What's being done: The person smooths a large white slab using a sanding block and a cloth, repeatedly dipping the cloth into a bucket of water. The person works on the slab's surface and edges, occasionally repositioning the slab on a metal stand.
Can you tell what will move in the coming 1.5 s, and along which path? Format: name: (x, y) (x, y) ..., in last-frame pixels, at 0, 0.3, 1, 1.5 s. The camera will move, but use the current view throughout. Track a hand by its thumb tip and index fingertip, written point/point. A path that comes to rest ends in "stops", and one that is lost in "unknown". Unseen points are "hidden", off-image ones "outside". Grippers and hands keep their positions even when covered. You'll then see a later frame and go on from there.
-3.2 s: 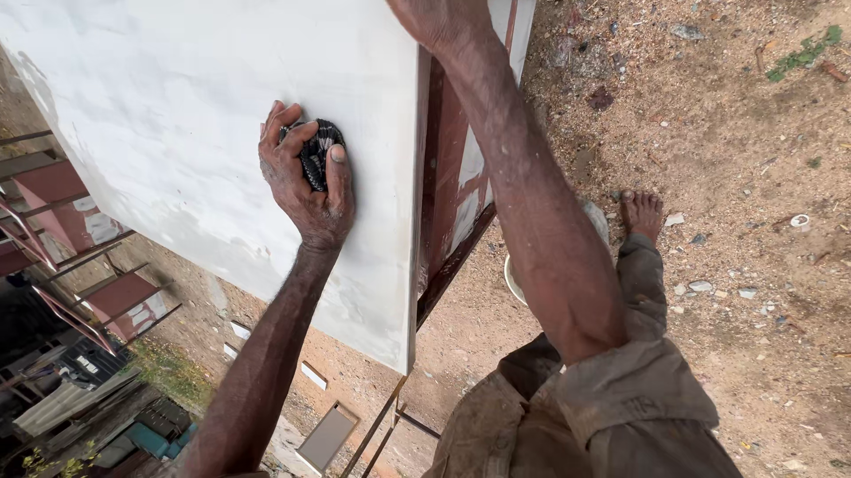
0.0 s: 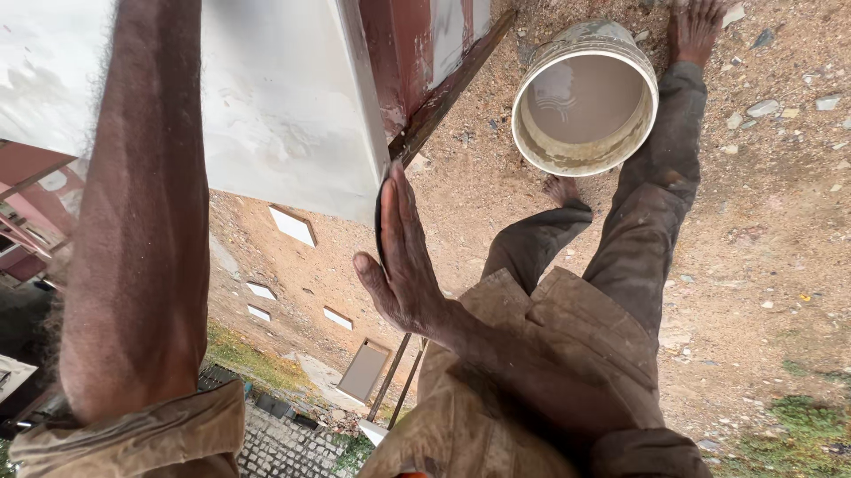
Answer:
dark folded sandpaper pad: (380, 223) (362, 154) outside outside
right hand: (346, 225)/(380, 149) (322, 184)/(365, 83) outside outside

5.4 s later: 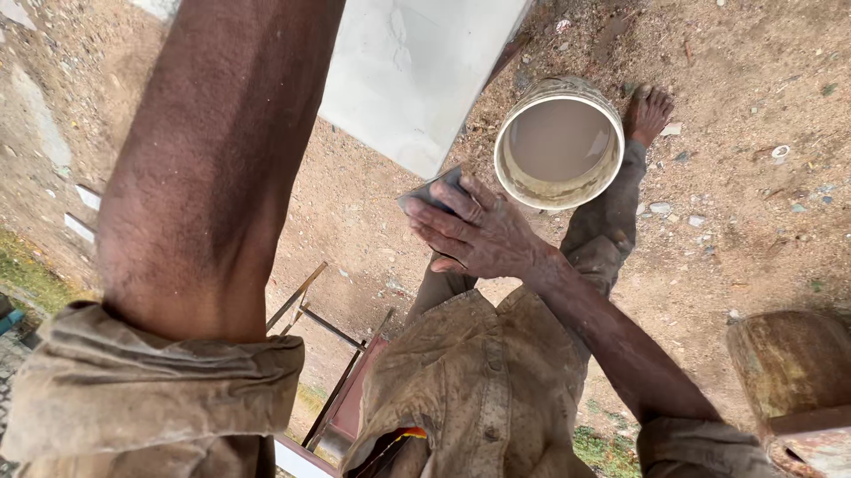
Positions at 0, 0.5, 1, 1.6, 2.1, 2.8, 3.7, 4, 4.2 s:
black striped cloth: hidden hidden hidden outside outside outside outside outside (497, 55)
dark folded sandpaper pad: (436, 194) (451, 119) outside outside outside outside (450, 101) (566, 168) (585, 192)
right hand: (437, 258)/(426, 200) (411, 160)/(483, 87) (428, 75)/outside outside outside outside (417, 124)/(460, 80) (569, 196)/(576, 166) (596, 206)/(591, 189)

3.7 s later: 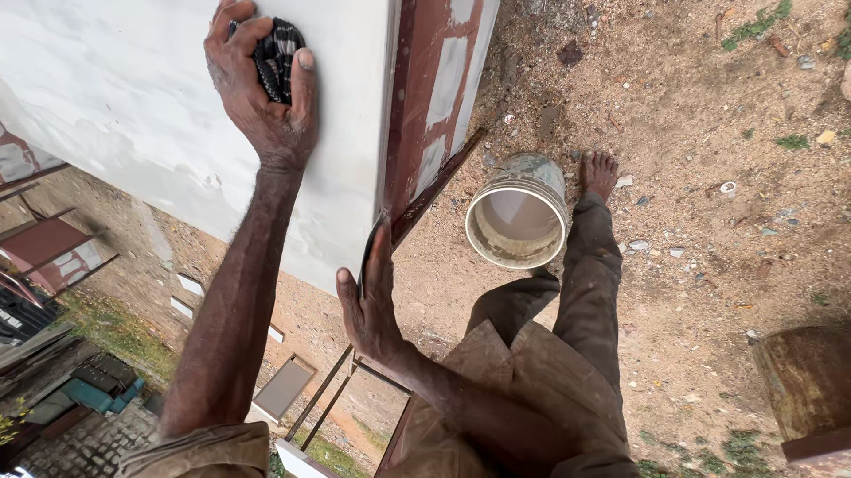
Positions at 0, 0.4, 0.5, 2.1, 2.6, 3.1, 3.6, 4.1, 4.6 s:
black striped cloth: (277, 60) (356, 193) (381, 234) (408, 90) (389, 164) (375, 220) (364, 263) (315, 330) (327, 162)
dark folded sandpaper pad: (370, 252) (498, 255) (535, 260) (541, 242) (574, 218) (578, 220) (565, 241) (469, 181) (371, 31)
right hand: (344, 278)/(379, 232) (503, 277)/(507, 251) (545, 272)/(541, 257) (541, 239)/(537, 224) (580, 220)/(575, 205) (585, 224)/(585, 210) (574, 243)/(583, 231) (465, 198)/(487, 149) (339, 54)/outside

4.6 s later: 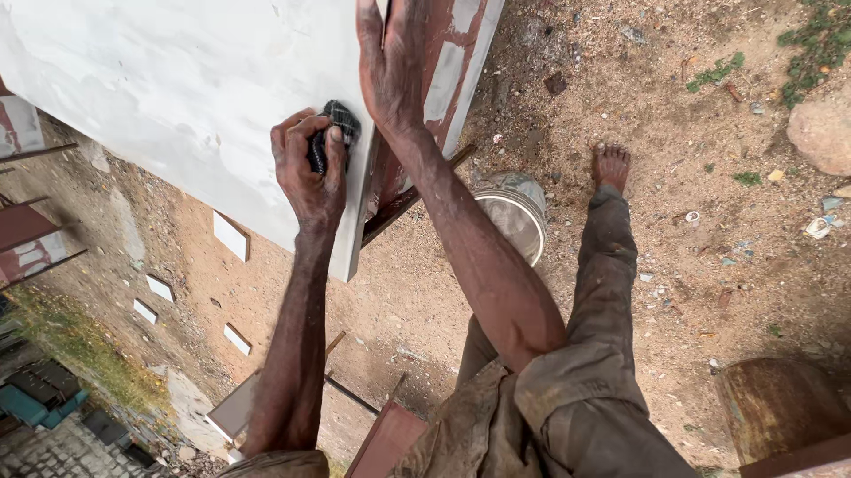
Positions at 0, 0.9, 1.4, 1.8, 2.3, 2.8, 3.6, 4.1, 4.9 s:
black striped cloth: (331, 134) (325, 152) (329, 155) (320, 155) (321, 151) (325, 208) (329, 272) (455, 317) (500, 227)
dark folded sandpaper pad: (386, 19) (380, 62) (381, 35) (372, 72) (373, 70) (531, 153) (550, 216) (536, 287) (509, 236)
left hand: (325, 122)/(316, 120) (337, 148)/(323, 137) (353, 155)/(324, 137) (339, 152)/(319, 138) (328, 146)/(313, 134) (406, 27)/(427, 20) (365, 295)/(359, 293) (448, 300)/(451, 290) (506, 228)/(509, 222)
right hand: (356, 33)/outside (351, 76)/(387, 29) (351, 71)/(393, 24) (345, 79)/(384, 25) (362, 98)/(387, 51) (530, 166)/(536, 146) (560, 224)/(559, 205) (543, 298)/(542, 280) (503, 220)/(503, 219)

